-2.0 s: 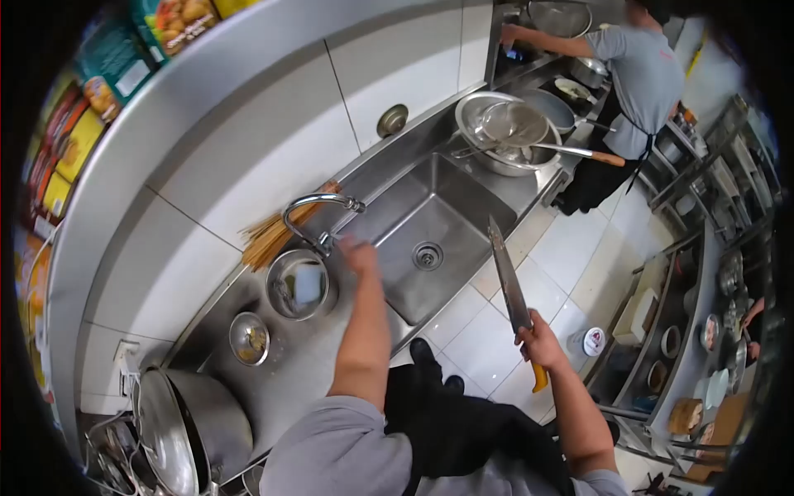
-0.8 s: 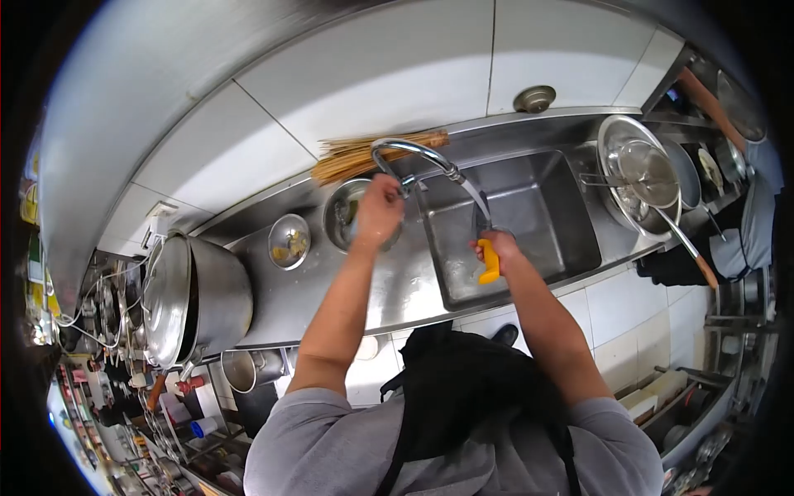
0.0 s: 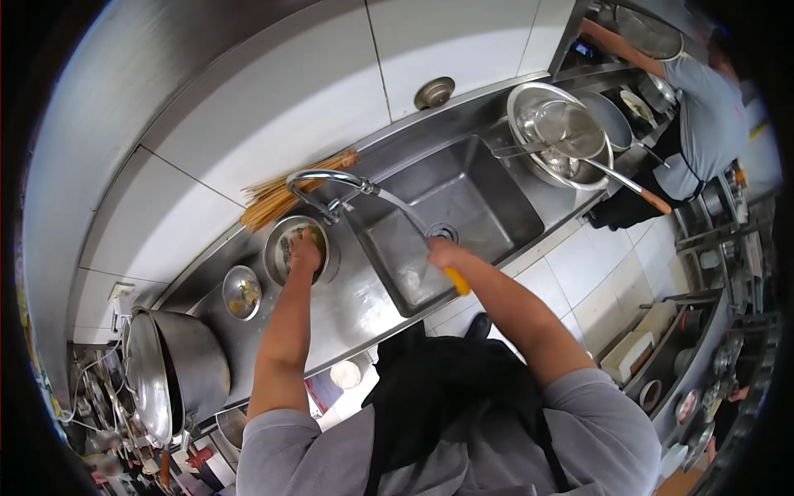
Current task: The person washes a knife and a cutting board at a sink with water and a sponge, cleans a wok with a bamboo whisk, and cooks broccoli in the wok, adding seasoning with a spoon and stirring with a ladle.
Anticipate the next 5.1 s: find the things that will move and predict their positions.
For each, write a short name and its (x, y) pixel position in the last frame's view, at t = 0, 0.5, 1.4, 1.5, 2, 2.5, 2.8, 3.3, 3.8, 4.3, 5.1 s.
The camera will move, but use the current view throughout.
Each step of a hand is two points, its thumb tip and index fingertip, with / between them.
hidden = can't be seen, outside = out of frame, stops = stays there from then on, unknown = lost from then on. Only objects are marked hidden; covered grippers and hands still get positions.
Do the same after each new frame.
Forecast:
yellow-handled knife: (440, 254) (453, 227) (489, 235) (499, 241) (513, 267) (487, 272) (485, 267) (498, 276) (505, 254) (487, 227) (527, 279)
blue and green sponge: hidden hidden (294, 245) (281, 233) (394, 238) (488, 246) (479, 239) (465, 211) (465, 229) (480, 222) (430, 193)
left hand: (311, 249)/(307, 233) (323, 251)/(320, 234) (300, 250)/(293, 235) (291, 240)/(284, 226) (396, 241)/(389, 222) (487, 264)/(485, 242) (477, 255)/(476, 241) (461, 222)/(460, 214) (457, 221)/(456, 220) (468, 223)/(470, 216) (425, 188)/(425, 187)
right hand: (430, 254)/(426, 239) (466, 241)/(457, 231) (517, 262)/(511, 237) (524, 271)/(522, 244) (515, 307)/(518, 309) (479, 294)/(482, 293) (480, 295)/(482, 294) (502, 321)/(507, 320) (520, 310)/(525, 306) (499, 264)/(507, 279) (542, 320)/(549, 336)

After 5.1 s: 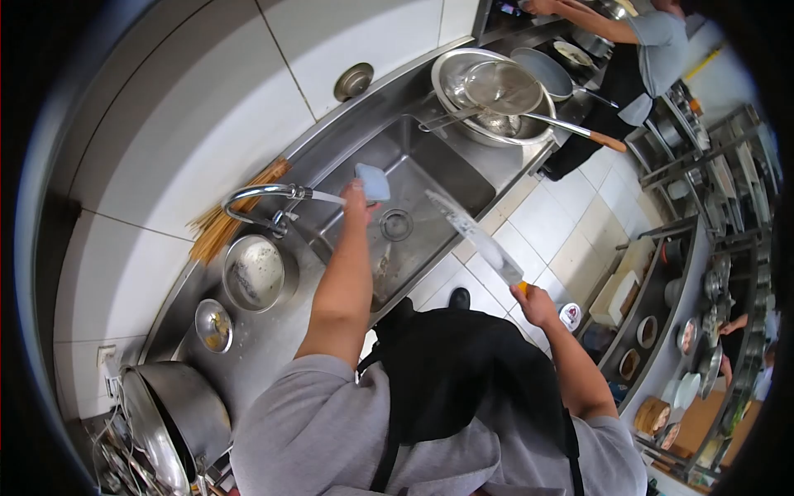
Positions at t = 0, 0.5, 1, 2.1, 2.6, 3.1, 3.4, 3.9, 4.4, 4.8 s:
yellow-handled knife: (486, 247) (490, 236) (487, 232) (358, 211) (365, 204) (397, 214) (364, 215) (372, 212) (441, 210) (450, 255)
blue and green sponge: (372, 182) (369, 177) (360, 190) (258, 263) (261, 277) stops
chrome faucet lever: (285, 216) (285, 216) (285, 216) (285, 216) (285, 216) (285, 216) (285, 216) (285, 216) (289, 208) (265, 245)
left hand: (363, 179)/(364, 177) (373, 171)/(365, 165) (361, 185)/(346, 189) (256, 272)/(237, 253) (369, 206)/(360, 193) (351, 190)/(353, 178) (316, 206)/(326, 213) (298, 245)/(305, 247) (280, 194)/(285, 193) (293, 305)/(287, 295)
right hand: (512, 285)/(524, 299) (512, 279)/(521, 299) (510, 272)/(520, 289) (383, 211)/(384, 200) (378, 203)/(394, 194) (421, 215)/(427, 215) (377, 212)/(386, 218) (400, 209)/(394, 202) (482, 217)/(467, 212) (501, 248)/(485, 241)

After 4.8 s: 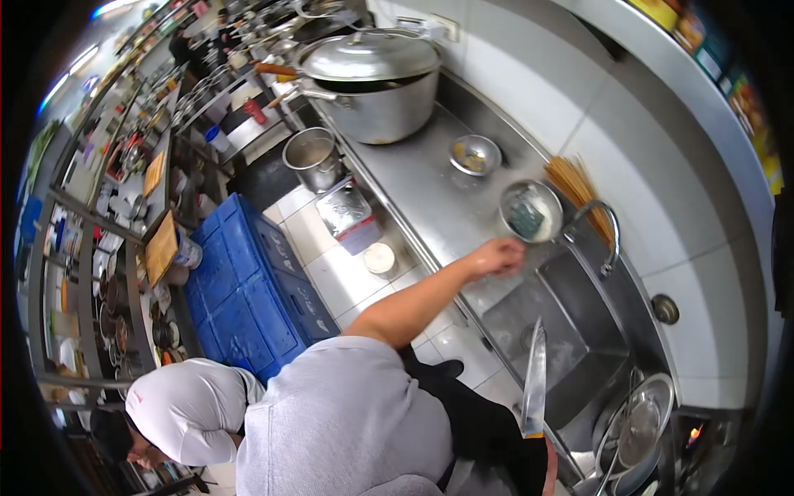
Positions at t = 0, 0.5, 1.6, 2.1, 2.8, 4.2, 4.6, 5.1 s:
yellow-handled knife: (535, 394) (358, 267) (207, 124) (191, 105) (135, 150) hidden hidden hidden
small steel bowl: hidden hidden (140, 167) (140, 167) (140, 167) (139, 165) (156, 127) (187, 77)
broccoli florets: hidden hidden (138, 166) (138, 166) (138, 166) (139, 165) (156, 128) (186, 80)
long steel ladle with wooden handle: hidden (291, 85) (291, 85) hidden hidden hidden (296, 78) (300, 72)
left hand: (520, 254)/(523, 248) (279, 219)/(283, 214) (204, 136)/(204, 126) (187, 115)/(186, 115) (141, 155)/(141, 156) (142, 171)/(139, 174) (142, 141)/(141, 140) (179, 80)/(183, 80)
right hand: (538, 436)/(540, 423) (379, 310)/(381, 297) (213, 119)/(213, 120) (197, 87)/(195, 93) (209, 80)/(209, 85) (231, 91)/(233, 93) (270, 111)/(274, 112) (279, 97)/(284, 101)

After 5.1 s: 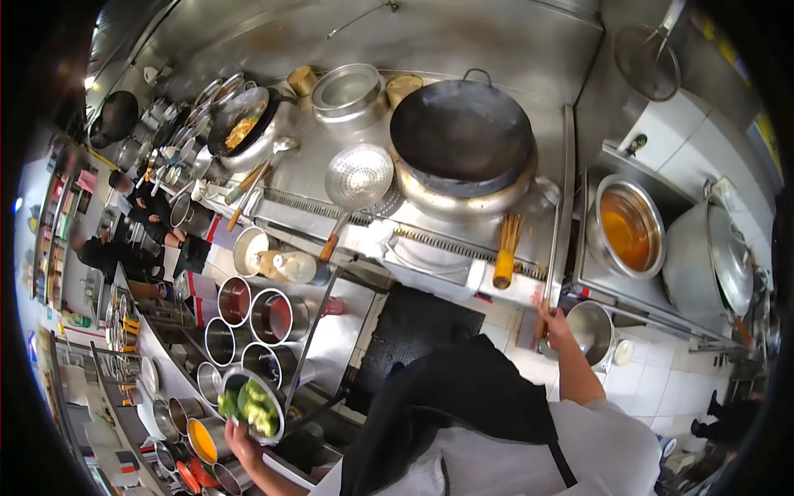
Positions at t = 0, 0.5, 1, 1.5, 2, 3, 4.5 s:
small steel bowl: (252, 407) (344, 212) (355, 183) stops
broccoli florets: (251, 407) (341, 212) (351, 183) (352, 178) stops
long steel ladle with wooden handle: (551, 254) (457, 98) (328, 90) (315, 52) (393, 58) (528, 203) (393, 65)
bamboo whisk with yellow handle: (507, 250) (507, 250) (507, 250) (507, 250) (507, 250) (507, 250) (454, 114)
white cloth: (376, 236) (376, 236) (376, 236) (376, 236) (376, 236) (376, 236) (410, 166)
left hand: (242, 424)/(241, 412) (325, 235)/(328, 231) (349, 199)/(347, 203) (350, 196)/(347, 200) (366, 182)/(367, 179) (374, 191)/(381, 181) (415, 163)/(413, 162)
right hand: (540, 311)/(547, 310) (497, 202)/(501, 192) (343, 108)/(345, 104) (373, 76)/(372, 72) (480, 141)/(484, 139) (529, 307)/(542, 287) (460, 128)/(468, 124)

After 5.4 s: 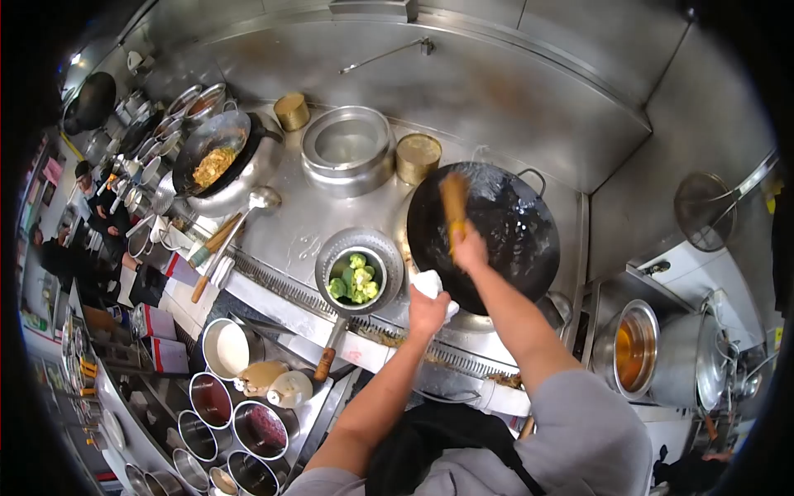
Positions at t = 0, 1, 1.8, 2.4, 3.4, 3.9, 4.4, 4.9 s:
bamboo whisk with yellow handle: (455, 211) (478, 212) (488, 215) (455, 225) (557, 312) (586, 298) (534, 202) (598, 181)
white cloth: (432, 291) (429, 290) (427, 286) (422, 283) (463, 267) (422, 268) (458, 309) (452, 305)
large black wok: (484, 238) (483, 236) (483, 236) (486, 236) (518, 236) (498, 230) (485, 237) (483, 235)
left hand: (444, 291)/(422, 282) (441, 296)/(431, 281) (439, 291)/(434, 279) (435, 285)/(432, 276) (471, 294)/(458, 261) (441, 288)/(427, 263) (479, 307)/(466, 303) (462, 303)/(461, 307)
right hand: (458, 231)/(467, 222) (489, 242)/(496, 227) (497, 242)/(505, 233) (464, 255)/(471, 238) (552, 317)/(552, 315) (584, 306)/(585, 299) (525, 207)/(534, 201) (577, 207)/(589, 202)

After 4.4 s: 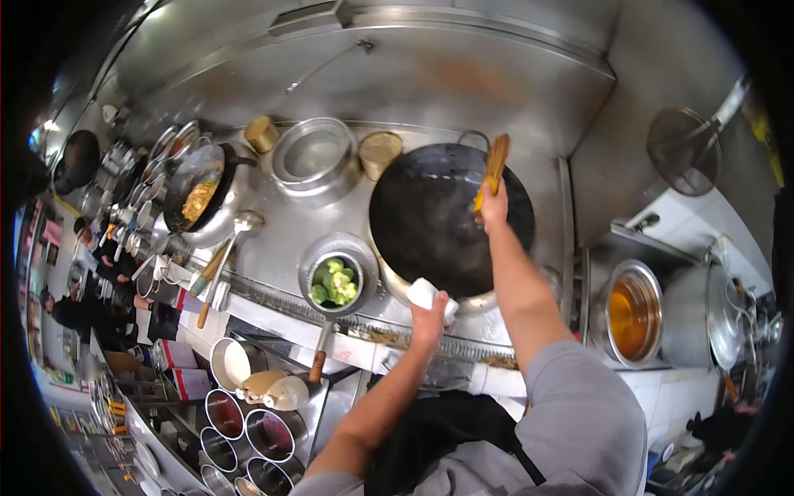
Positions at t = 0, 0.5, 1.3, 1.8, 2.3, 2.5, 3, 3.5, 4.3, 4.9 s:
small steel bowl: (335, 280) (335, 280) (335, 280) (335, 280) (335, 280) (335, 280) (341, 281) (328, 280) (389, 235) (379, 163)
broccoli florets: (335, 283) (335, 283) (335, 283) (335, 283) (335, 283) (335, 283) (345, 283) (338, 281) (395, 230) (456, 219)
long steel ladle with wooden handle: (555, 291) (555, 291) (555, 291) (555, 291) (546, 345) (553, 346) (368, 206) (269, 184) (466, 271) (523, 284)
bamboo whisk with yellow handle: (491, 177) (550, 142) (400, 249) (539, 308) (506, 360) stops
white cloth: (428, 298) (421, 294) (407, 309) (372, 349) stops
left hand: (445, 293)/(434, 290) (428, 292)/(430, 296) (407, 308)/(403, 302) (373, 361)/(360, 334) (313, 317)/(312, 312) (284, 296)/(280, 288) (317, 275)/(313, 272) (315, 285)/(315, 285) (368, 247)/(369, 244) (371, 196)/(371, 186)
right hand: (484, 183)/(496, 176) (537, 173)/(551, 166) (428, 256)/(432, 236) (544, 324)/(554, 308) (528, 399)/(536, 393) (536, 404)/(540, 398) (396, 264)/(408, 233) (285, 181)/(288, 185) (480, 286)/(488, 269) (543, 357)/(545, 319)

